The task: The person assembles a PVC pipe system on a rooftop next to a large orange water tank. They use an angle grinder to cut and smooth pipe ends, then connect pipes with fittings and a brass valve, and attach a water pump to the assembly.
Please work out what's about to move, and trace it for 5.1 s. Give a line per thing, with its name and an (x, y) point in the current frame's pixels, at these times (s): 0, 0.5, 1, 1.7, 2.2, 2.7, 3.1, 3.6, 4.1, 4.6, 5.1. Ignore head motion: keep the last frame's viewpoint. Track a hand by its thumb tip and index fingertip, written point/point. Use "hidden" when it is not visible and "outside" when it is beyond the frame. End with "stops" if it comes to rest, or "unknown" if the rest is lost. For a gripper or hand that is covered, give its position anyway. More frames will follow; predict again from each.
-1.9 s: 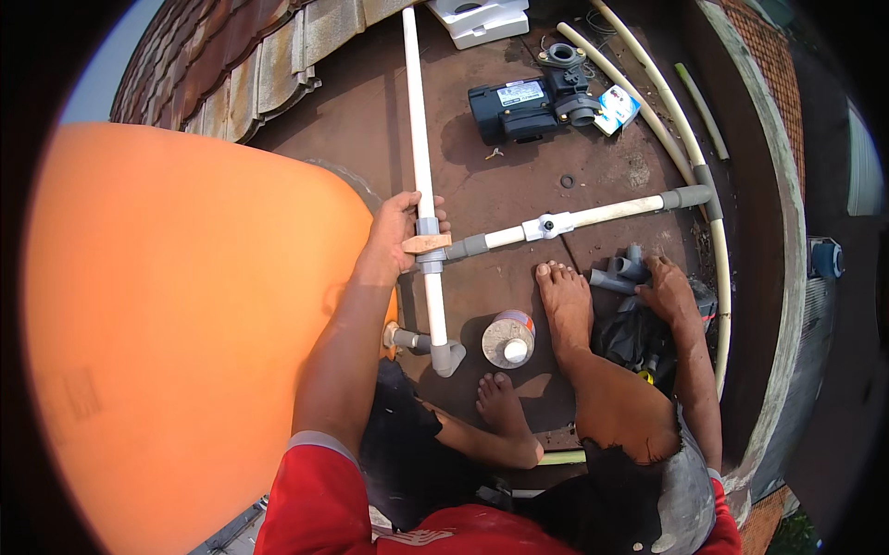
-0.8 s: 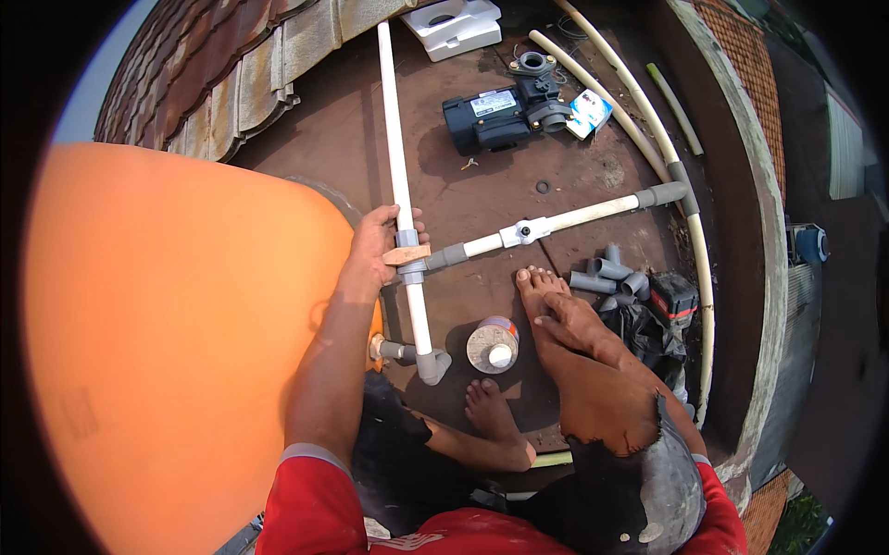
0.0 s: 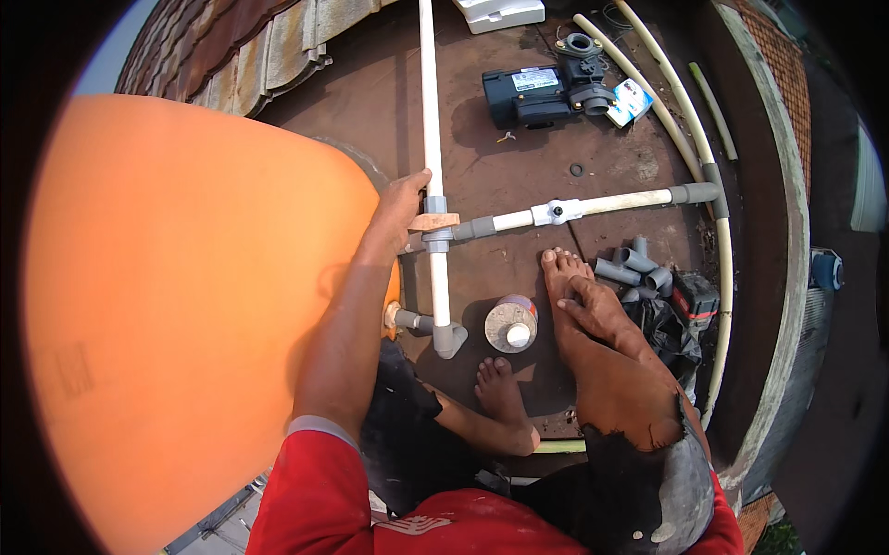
left hand: (428, 171)/(439, 186) (439, 201)/(404, 170) (450, 200)/(427, 175) (449, 199)/(441, 180) (443, 199)/(437, 181) (443, 198)/(441, 183) (442, 194)/(438, 176) (428, 186)/(424, 173) (417, 184)/(422, 181) (401, 167)/(404, 173) (638, 553)/outside
right hand: (563, 304)/(575, 297) (560, 304)/(572, 294) (560, 305)/(573, 295) (557, 304)/(566, 291) (553, 305)/(558, 288) (556, 306)/(563, 293) (559, 304)/(565, 291) (565, 303)/(573, 294) (604, 230)/(615, 205) (685, 255)/(689, 244) (710, 338)/(721, 327)

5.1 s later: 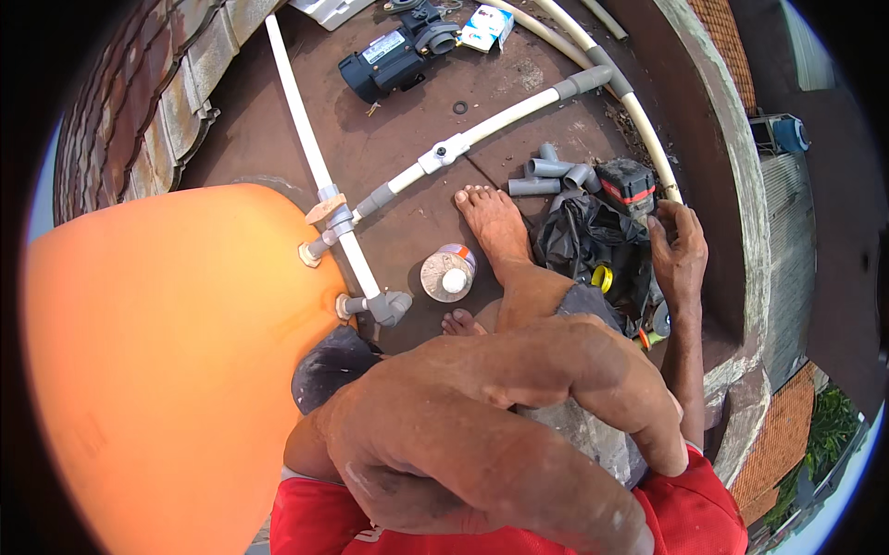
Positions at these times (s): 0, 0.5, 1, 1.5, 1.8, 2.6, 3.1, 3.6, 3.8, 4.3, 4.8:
cordless angle grinder with red and black battery: (638, 222) (638, 222) (631, 229) (638, 200) (689, 218) (460, 25) (437, 67) (427, 87) (426, 93) (417, 93) (409, 88)
left hand: (542, 480)/(580, 492) outside outside/(347, 517) (317, 494)/(309, 435) (317, 444)/(315, 397) (335, 176)/(352, 179) (298, 139)/(311, 142) (323, 123)/(331, 123) stops
right hand: (657, 221)/(665, 205) (606, 284)/(601, 281) (651, 223)/(628, 214) (648, 199)/(640, 189) (702, 200)/(684, 188) (461, 71)/(474, 53) (461, 95)/(452, 67) (453, 107)/(437, 74) (451, 108)/(441, 80) (445, 106)/(433, 76) (434, 102)/(422, 74)

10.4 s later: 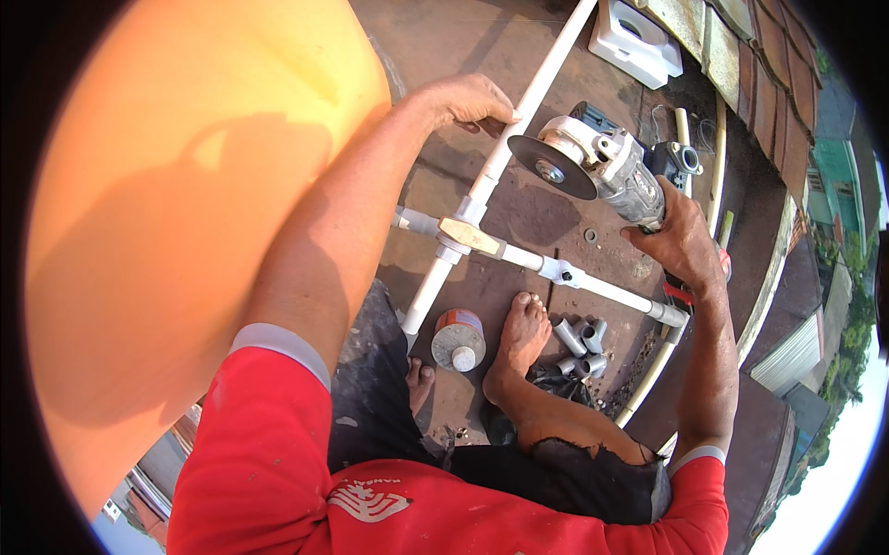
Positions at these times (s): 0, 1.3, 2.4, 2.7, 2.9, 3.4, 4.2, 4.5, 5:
cordless angle grinder with red and black battery: (632, 193) (595, 206) (588, 201) (598, 201) (602, 196) (589, 178) (611, 184) (645, 268) (610, 249)
long white PVC pipe: (543, 80) (543, 82) (544, 79) (547, 76) (547, 76) (547, 79) (553, 65) (534, 88) (519, 86)
left hand: (520, 119)/(516, 124) (520, 126)/(517, 126) (530, 112)/(526, 114) (533, 112)/(528, 113) (532, 113)/(527, 113) (537, 113)/(531, 112) (545, 98)/(534, 98) (554, 88)/(537, 90) (550, 78)/(532, 84)
right hand: (629, 231)/(640, 197) (606, 235)/(616, 204) (602, 229)/(612, 200) (614, 229)/(623, 200) (616, 226)/(625, 197) (616, 206)/(621, 182) (629, 226)/(641, 191) (643, 308)/(663, 265) (621, 276)/(636, 257)

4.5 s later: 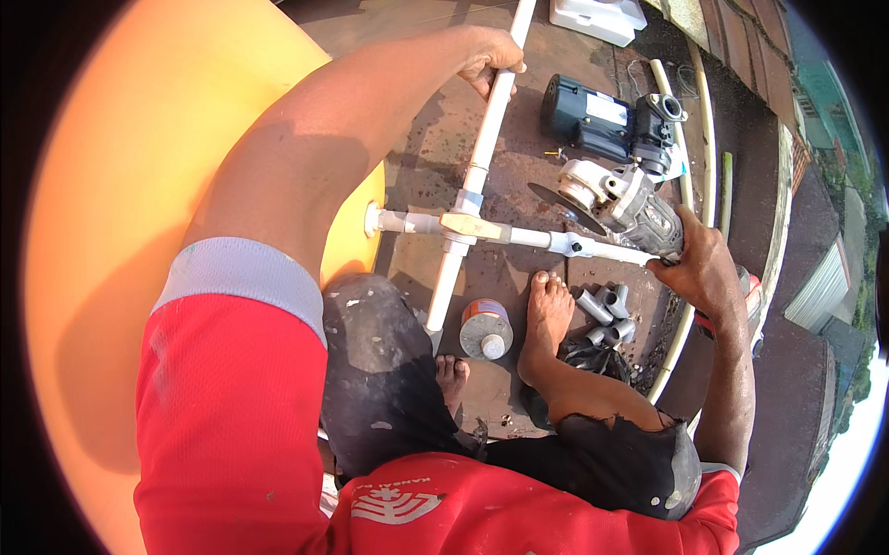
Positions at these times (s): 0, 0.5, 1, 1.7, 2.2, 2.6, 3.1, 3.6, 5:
cordless angle grinder with red and black battery: (650, 226) (613, 214) (600, 198) (657, 247) (666, 300) (660, 302) (646, 275) (604, 210) (587, 188)
long white PVC pipe: (506, 72) (491, 74) (487, 77) (488, 50) (490, 72) (497, 74) (488, 76) (491, 81) (500, 73)
left hand: (524, 68)/(509, 73) (518, 59)/(503, 68) (517, 58)/(500, 69) (510, 56)/(491, 62) (512, 50)/(505, 73) (529, 54)/(510, 71) (523, 70)/(496, 76) (526, 73)/(500, 81) (529, 73)/(515, 86)
right hand: (656, 266)/(668, 219) (630, 238)/(640, 217) (618, 219)/(625, 198) (644, 303)/(641, 262) (644, 336)/(651, 315) (636, 338)/(647, 302) (635, 316)/(655, 271) (612, 243)/(630, 213) (593, 215)/(605, 178)

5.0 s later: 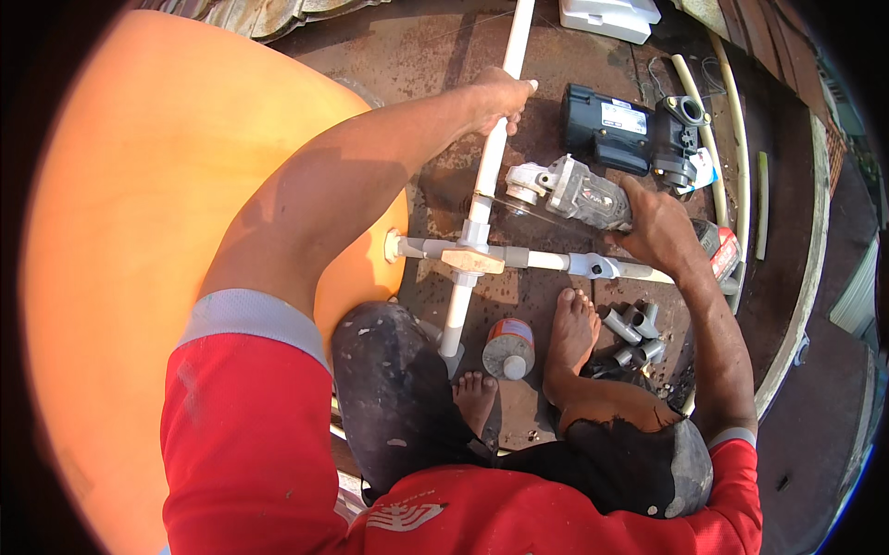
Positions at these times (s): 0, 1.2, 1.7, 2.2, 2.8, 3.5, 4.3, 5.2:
cordless angle grinder with red and black battery: (606, 205) (598, 199) (600, 198) (596, 194) (686, 265) (717, 353) (680, 396) (656, 405)
long white PVC pipe: (508, 89) (510, 88) (510, 85) (517, 81) (514, 86) (510, 86) (509, 78) (533, 78)
left hand: (538, 85)/(526, 100) (540, 86)/(527, 102) (539, 84)/(526, 100) (545, 77)/(529, 92) (541, 114)/(508, 108) (496, 179)/(482, 156) (474, 183)/(462, 162) (503, 165)/(501, 160)
right hand: (614, 234)/(625, 193) (606, 225)/(620, 191) (615, 227)/(615, 179) (612, 223)/(616, 180) (665, 312)/(688, 255) (687, 373)/(690, 362) (664, 405)/(665, 397) (644, 418)/(647, 404)

